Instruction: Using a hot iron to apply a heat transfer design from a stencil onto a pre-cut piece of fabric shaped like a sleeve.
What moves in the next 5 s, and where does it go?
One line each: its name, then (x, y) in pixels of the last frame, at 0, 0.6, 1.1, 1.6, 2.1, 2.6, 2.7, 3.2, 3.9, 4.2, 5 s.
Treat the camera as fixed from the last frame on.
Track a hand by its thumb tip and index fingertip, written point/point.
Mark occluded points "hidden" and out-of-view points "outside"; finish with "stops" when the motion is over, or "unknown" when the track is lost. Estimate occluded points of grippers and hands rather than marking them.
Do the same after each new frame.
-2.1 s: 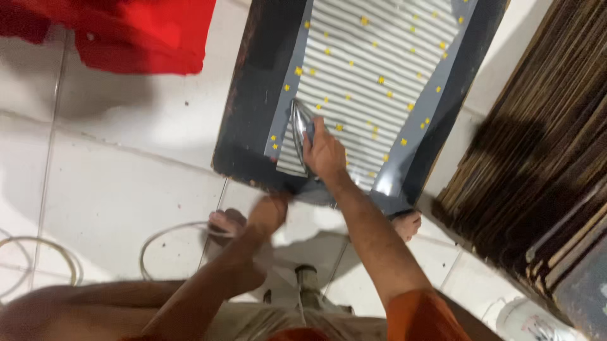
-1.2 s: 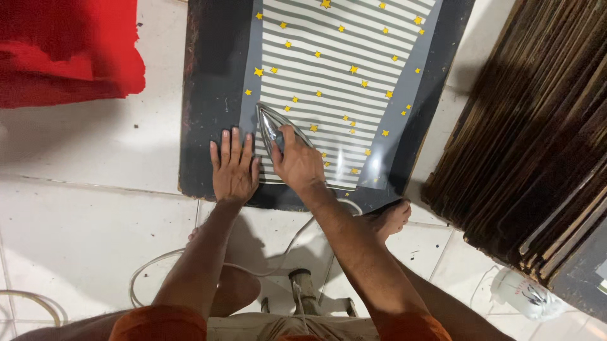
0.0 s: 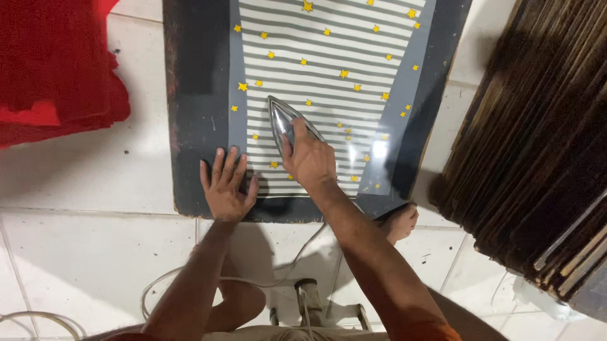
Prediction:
chrome and red corded clothes iron: (293, 133) (304, 137) (329, 126) (341, 129) (362, 150) (364, 143) (360, 143) (364, 144) (387, 115) (392, 93) (409, 45)
left hand: (254, 178)/(246, 156) (270, 161)/(258, 134) (268, 161)/(257, 133) (270, 162)/(261, 135) (272, 161)/(260, 132) (269, 160)/(253, 134) (268, 159)/(253, 134) (271, 157)/(260, 131) stops
right hand: (285, 144)/(294, 133) (288, 147)/(293, 131) (317, 136)/(323, 122) (323, 138)/(329, 124) (345, 160)/(356, 143) (359, 146)/(358, 141) (356, 146)/(358, 140) (362, 146)/(361, 141) (396, 104)/(399, 106) (405, 78)/(407, 82) (435, 15)/(435, 30)

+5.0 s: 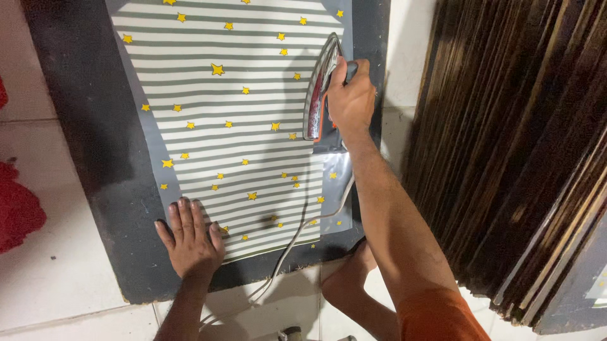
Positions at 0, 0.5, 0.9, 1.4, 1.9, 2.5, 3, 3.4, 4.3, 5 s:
chrome and red corded clothes iron: (327, 93) (325, 92) (301, 108) (299, 107) (288, 88) (286, 84) (230, 101) (223, 98) (186, 137) (175, 140)
left hand: (213, 229)/(195, 206) (214, 229)/(196, 206) (214, 229)/(198, 206) (214, 229)/(197, 206) (215, 229)/(197, 206) (214, 229)/(194, 206) (215, 228)/(197, 205) (214, 229)/(196, 205) (210, 230)/(191, 206) (183, 223)/(164, 201)
right hand: (343, 63)/(350, 73) (341, 67)/(347, 77) (307, 85)/(316, 90) (308, 82)/(317, 89) (299, 60)/(309, 66) (297, 51)/(307, 62) (228, 72)/(244, 76) (220, 70)/(239, 75) (176, 121)/(198, 111) (166, 127)/(186, 117)

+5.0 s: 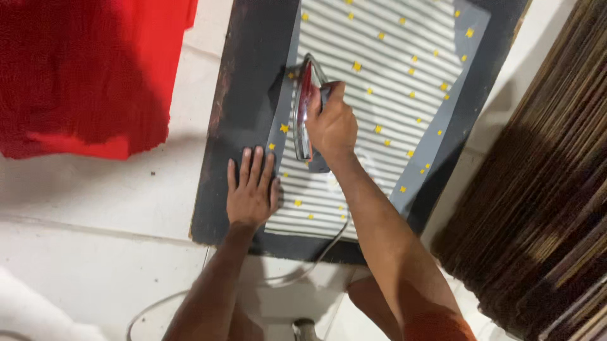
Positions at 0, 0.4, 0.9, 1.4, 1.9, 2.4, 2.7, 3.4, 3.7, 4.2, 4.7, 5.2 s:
chrome and red corded clothes iron: (312, 112) (306, 128) (316, 94) (321, 47) (357, 56) (365, 14) (364, 15) (400, 7) (398, 8) (423, 51) (435, 33) (438, 33)
left hand: (276, 185)/(274, 159) (263, 174)/(265, 154) (276, 167)/(276, 139) (285, 128)/(288, 96) (293, 121)/(292, 91) (291, 124)/(294, 94) (294, 125)/(295, 97) (296, 122)/(297, 95) (297, 120)/(298, 93) (299, 121)/(299, 95) (289, 128)/(292, 100) (320, 106)/(323, 63)
right hand: (316, 98)/(327, 97) (306, 114)/(318, 114) (312, 72)/(322, 77) (318, 26)/(328, 35) (356, 39)/(356, 57) outside/(369, 8) outside/(370, 10) outside/(409, 2) outside (437, 30)/(433, 45) (449, 10)/(448, 25) (450, 7)/(448, 25)

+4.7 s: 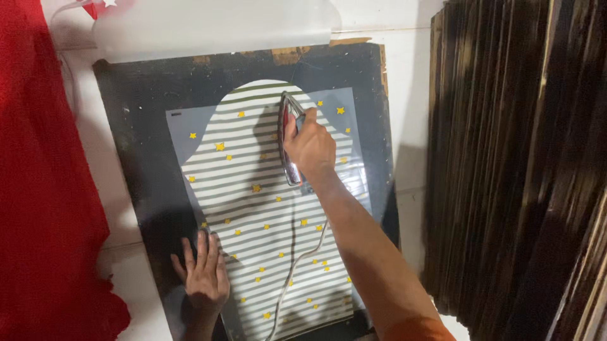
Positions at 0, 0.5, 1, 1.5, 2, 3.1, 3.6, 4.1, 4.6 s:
chrome and red corded clothes iron: (295, 140) (296, 140) (297, 137) (325, 144) (338, 153) (317, 157) (308, 128) (306, 127) (289, 137)
left hand: (221, 264)/(214, 240) (237, 234)/(216, 210) stops
right hand: (293, 123)/(304, 126) (292, 122)/(304, 125) (293, 119)/(304, 126) (311, 142)/(322, 144) (322, 153)/(332, 139) (312, 155)/(324, 150) (303, 118)/(316, 114) (303, 118)/(317, 114) (280, 126)/(297, 122)

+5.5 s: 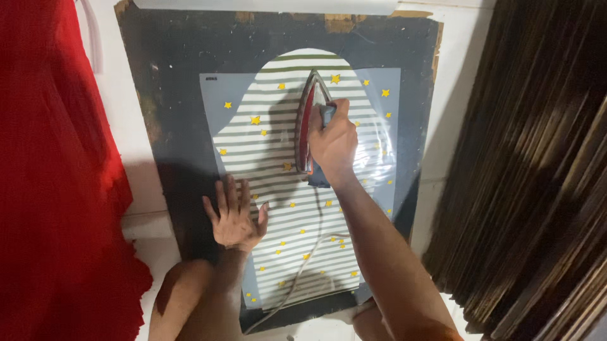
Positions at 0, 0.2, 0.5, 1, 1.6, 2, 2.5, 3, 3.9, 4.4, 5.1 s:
chrome and red corded clothes iron: (315, 127) (313, 132) (300, 149) (283, 118) (265, 141) (260, 155) (244, 196) (250, 211) (257, 224) (301, 191) (304, 191)
left hand: (266, 211)/(248, 184) (266, 210)/(248, 184) (265, 210)/(248, 184) (264, 210)/(244, 185) (265, 211)/(241, 185) (260, 221)/(229, 197) (223, 249)/(212, 226) (239, 271)/(231, 255) (240, 267)/(240, 252) stops
right hand: (317, 114)/(327, 115) (314, 119)/(327, 118) (298, 138)/(312, 135) (281, 104)/(298, 102) (255, 132)/(274, 125) (252, 142)/(272, 137) (232, 191)/(250, 178) (240, 214)/(257, 196) (243, 233)/(256, 221) (298, 187)/(309, 180) (299, 190)/(311, 183)

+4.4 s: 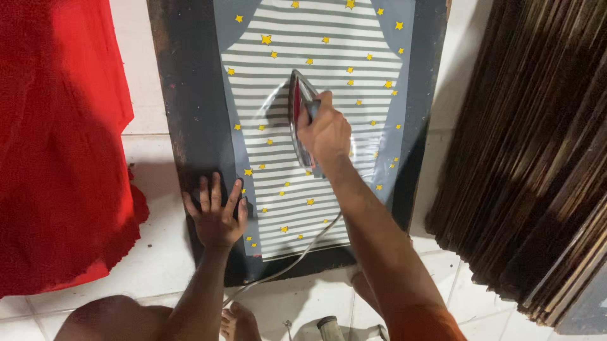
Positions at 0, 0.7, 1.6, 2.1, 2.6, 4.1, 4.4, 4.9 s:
chrome and red corded clothes iron: (307, 121) (311, 119) (360, 89) (396, 87) (389, 95) (373, 201) (370, 211) (370, 211)
left hand: (242, 204)/(242, 184) (242, 204)/(242, 186) (242, 203)/(235, 184) (243, 200)/(233, 183) (244, 202)/(237, 185) (248, 207)/(243, 187) (247, 206)/(243, 186) (303, 278)/(307, 269)
right hand: (305, 115)/(316, 110) (306, 115)/(318, 111) (356, 87)/(365, 85) (388, 82)/(399, 85) (399, 82)/(405, 80) (374, 199)/(382, 197) (370, 209)/(379, 207) (369, 208)/(377, 205)

